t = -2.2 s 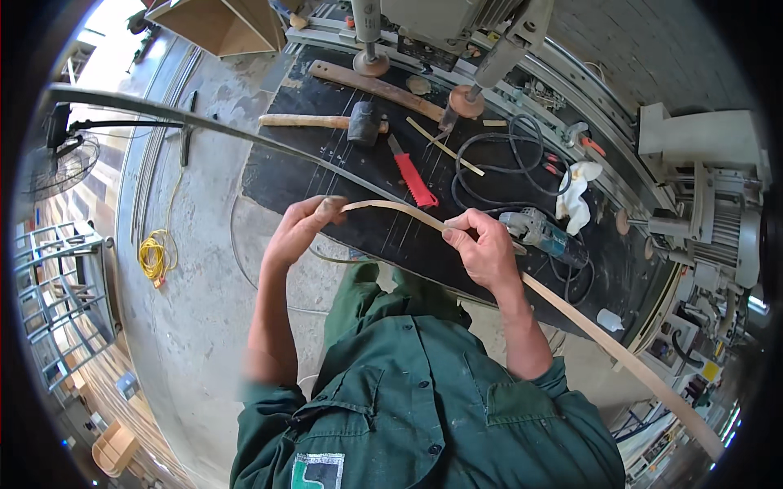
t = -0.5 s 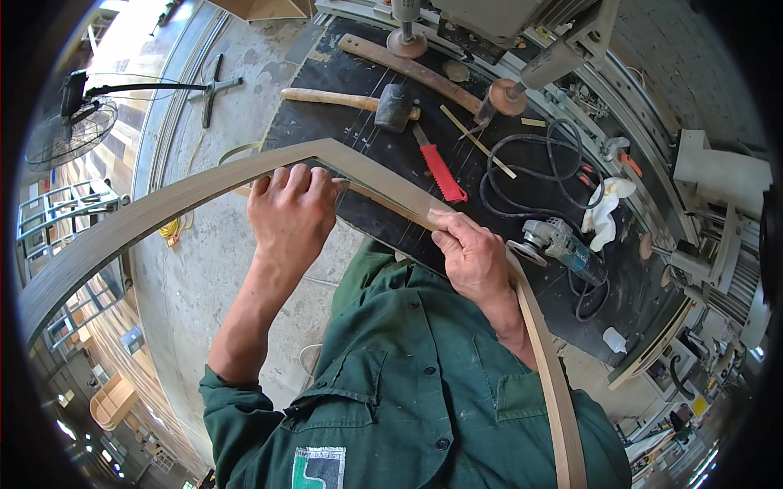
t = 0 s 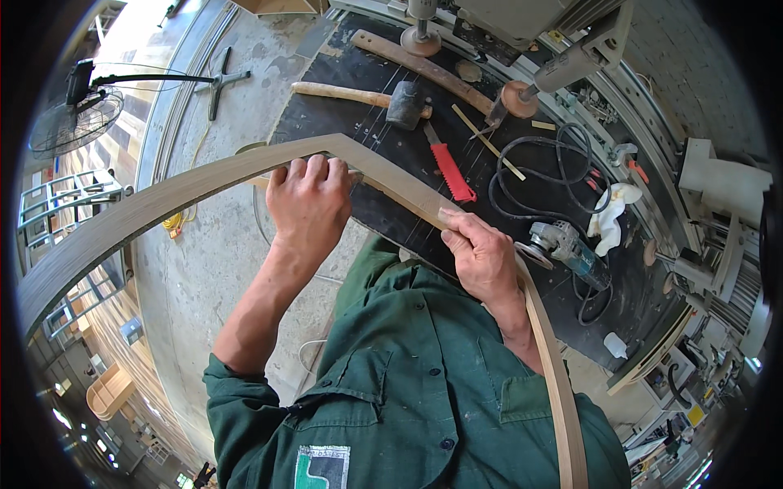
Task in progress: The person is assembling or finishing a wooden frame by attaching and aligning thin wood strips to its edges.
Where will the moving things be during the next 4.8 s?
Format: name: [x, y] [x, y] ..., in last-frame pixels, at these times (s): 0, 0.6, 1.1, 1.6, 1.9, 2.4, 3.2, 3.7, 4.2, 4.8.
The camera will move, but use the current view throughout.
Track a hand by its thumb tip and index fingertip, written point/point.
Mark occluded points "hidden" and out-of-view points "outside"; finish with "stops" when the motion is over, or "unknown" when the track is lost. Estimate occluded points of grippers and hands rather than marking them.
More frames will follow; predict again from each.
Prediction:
large wood-veneer frame: [355, 156] [359, 156] [359, 145] [355, 144] [355, 141] [349, 141] [352, 155] stops
thin wood edge banding strip: [382, 191] [383, 191] [388, 186] [377, 178] [367, 172] [364, 171] [365, 188] [367, 186] [361, 183] [331, 179]
left hand: [344, 178]/[333, 170] [344, 177]/[336, 166] [343, 176]/[347, 156] [338, 179]/[341, 161] [335, 176]/[340, 157] [335, 180]/[334, 168] [325, 187]/[318, 178] [328, 190]/[322, 177] [329, 179]/[320, 174] [312, 194]/[288, 190]
right hand: [447, 231]/[447, 216] [448, 231]/[448, 219] [435, 211]/[440, 205] [406, 195]/[438, 208] [382, 182]/[411, 186] [378, 181]/[399, 184] [391, 206]/[400, 201] [392, 204]/[403, 202] [381, 190]/[398, 194] [371, 188]/[411, 200]

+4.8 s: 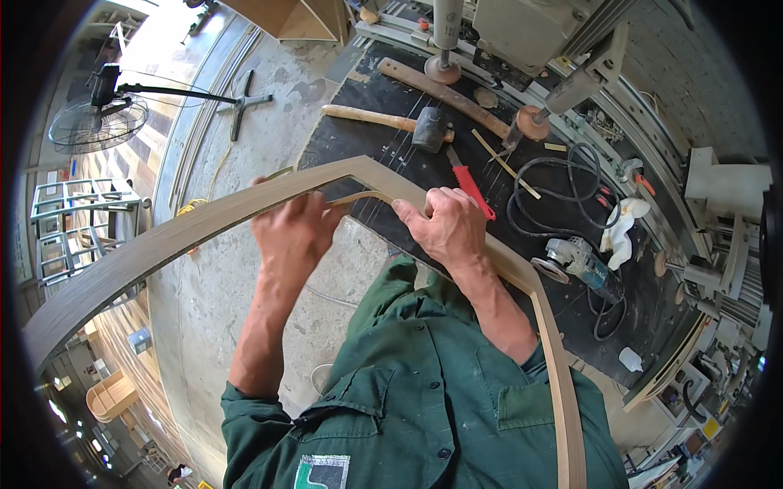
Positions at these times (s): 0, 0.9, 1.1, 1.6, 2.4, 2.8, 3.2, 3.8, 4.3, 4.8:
large wood-veneer frame: [377, 172] [382, 175] [386, 177] [378, 176] [402, 185] [403, 192] [402, 197] [377, 193] stops
thin wood edge banding strip: [361, 196] [359, 195] [361, 194] [360, 194] [408, 214] [390, 229] [393, 218] [379, 210] stops
left hand: [343, 208]/[321, 203] [317, 186]/[302, 175] [316, 184]/[305, 173] [320, 185]/[305, 175] [378, 203]/[362, 182] [352, 260]/[343, 257] [372, 237]/[364, 250] [365, 238]/[359, 248] [365, 236]/[358, 251] [375, 245]/[376, 256]
right hand: [398, 205]/[434, 217] [486, 259]/[491, 261] [469, 243]/[477, 248] [417, 207]/[428, 214] [433, 219]/[435, 216] [425, 221]/[428, 219] [414, 228]/[422, 224] [398, 211]/[397, 194] [393, 210]/[399, 205] [393, 204]/[404, 205]

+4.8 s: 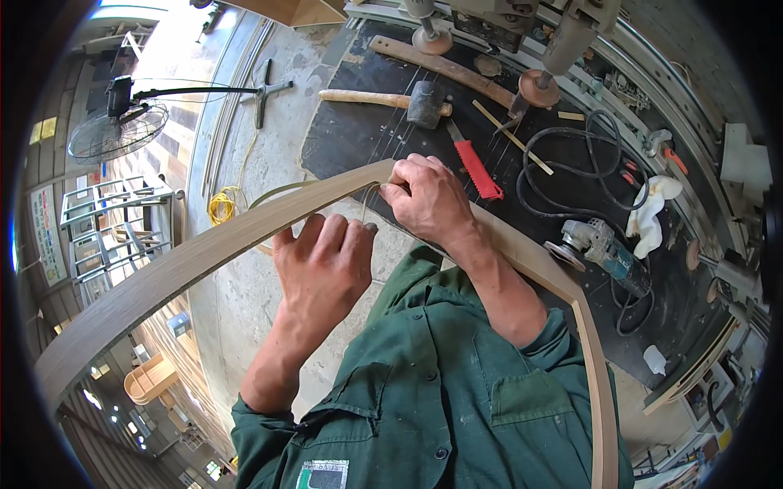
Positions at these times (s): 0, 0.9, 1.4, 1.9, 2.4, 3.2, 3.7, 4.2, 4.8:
large wood-veneer frame: [372, 174] [365, 177] [355, 188] [354, 193] [359, 194] [351, 196] [346, 195] [344, 207] [346, 205]
thin wood edge banding strip: [368, 196] [385, 206] [393, 206] [394, 203] [405, 203] [389, 194] [384, 193] [375, 208] [374, 211]
left hand: [358, 231]/[356, 242] [393, 248]/[386, 254] [405, 250]/[397, 253] [407, 255]/[401, 235] [411, 256]/[402, 215] [387, 250]/[390, 223] [387, 244]/[378, 230] [381, 260]/[375, 253] [368, 257]/[369, 245]
right hand: [387, 185]/[400, 185] [394, 181]/[408, 181] [398, 184]/[404, 176] [398, 184]/[402, 176] [403, 186]/[404, 175] [402, 181]/[367, 159] [395, 183]/[370, 154] [390, 195]/[359, 171] [386, 197]/[357, 169]

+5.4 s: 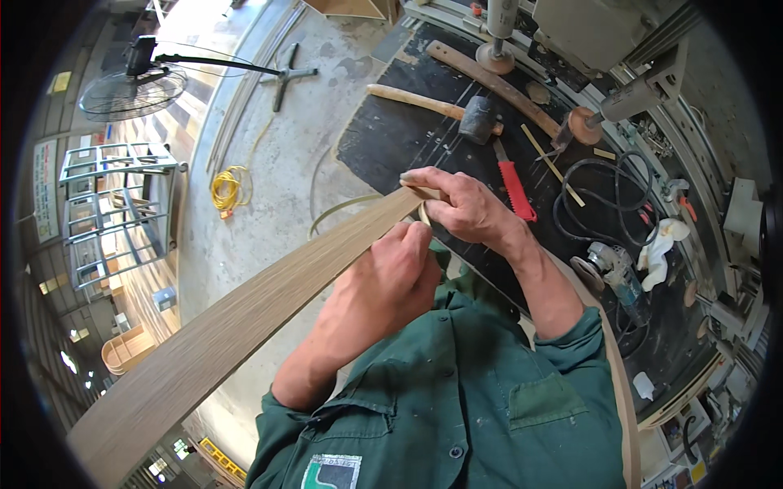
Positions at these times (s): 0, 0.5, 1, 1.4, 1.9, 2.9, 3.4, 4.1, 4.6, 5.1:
large wood-veneer frame: [389, 209] [434, 198] [459, 203] [483, 291] [572, 470] [614, 453] [595, 402] [556, 403] [556, 409] [560, 422]
thin wood edge banding strip: [423, 214] [423, 219] [423, 216] [469, 262] [506, 299] [549, 301] [565, 303] [554, 310] [551, 324] [558, 319]
left hand: [427, 258]/[419, 251] [417, 256]/[416, 249] [406, 259]/[407, 251] [421, 274]/[432, 247] [432, 272]/[437, 255] [505, 308]/[500, 293] [537, 306]/[532, 294] [535, 316]/[527, 306] [529, 327]/[520, 314] [540, 326]/[526, 318]
right hand: [438, 199]/[412, 179] [480, 249]/[483, 213] [574, 421]/[612, 373] [679, 479]/[684, 458] [655, 452]/[674, 471] [522, 462]/outside [556, 394]/[591, 426] [555, 320]/[561, 320] [595, 387]/[602, 380] [561, 343]/[571, 333]

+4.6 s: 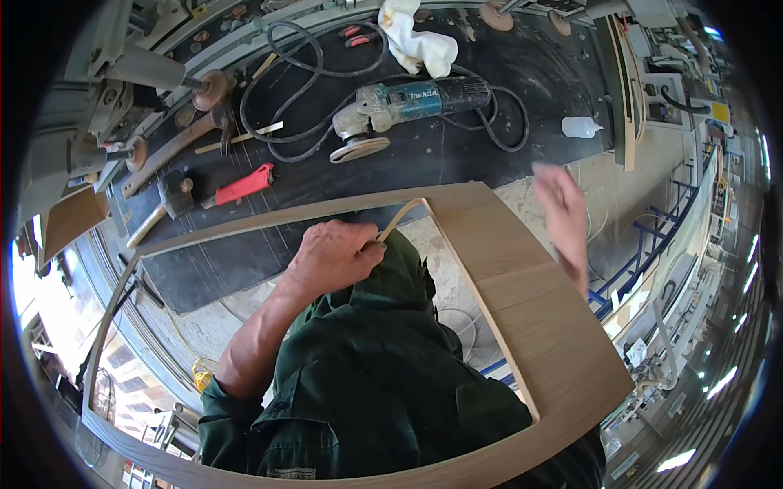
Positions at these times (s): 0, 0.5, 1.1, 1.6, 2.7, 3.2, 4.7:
large wood-veneer frame: [508, 263] [530, 266] [524, 255] [517, 251] [517, 256] [497, 209] [516, 231]
thin wood edge banding strip: [398, 218] [401, 205] [402, 201] [397, 205] [396, 204] [393, 193] [409, 196]
left hand: [381, 248]/[363, 249] [390, 232]/[374, 242] [380, 213]/[366, 220] [375, 215]/[363, 223] [379, 219]/[356, 226] [371, 213]/[345, 214] [388, 214]/[380, 214]
right hand: [529, 192]/[528, 178] [432, 215]/[437, 193] [429, 201]/[441, 196] [426, 199]/[435, 193] [434, 223]/[431, 207] [509, 248]/[510, 242] [427, 190]/[450, 188]

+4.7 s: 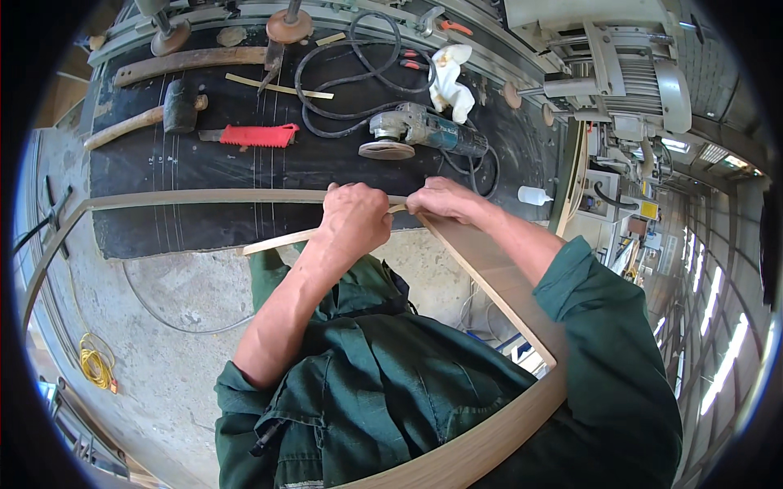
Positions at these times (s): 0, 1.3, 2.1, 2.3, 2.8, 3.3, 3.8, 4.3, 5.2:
thin wood edge banding strip: [398, 208] [385, 209] [373, 206] [373, 207] [373, 206] [372, 206] [377, 201] [278, 225] [310, 205]
left hand: [380, 217]/[370, 216] [364, 213]/[352, 215] [346, 211]/[330, 209] [344, 209]/[329, 208] [344, 208]/[328, 202] [343, 207]/[329, 200] [349, 202]/[334, 195] [356, 200]/[336, 194] [272, 213]/[250, 217]
right hand: [412, 208]/[427, 213] [409, 209]/[419, 208] [410, 214]/[420, 212] [410, 214]/[419, 212] [391, 210]/[407, 204] [386, 207]/[394, 198] [409, 206]/[410, 201] [378, 204]/[393, 197] [350, 209]/[370, 198]

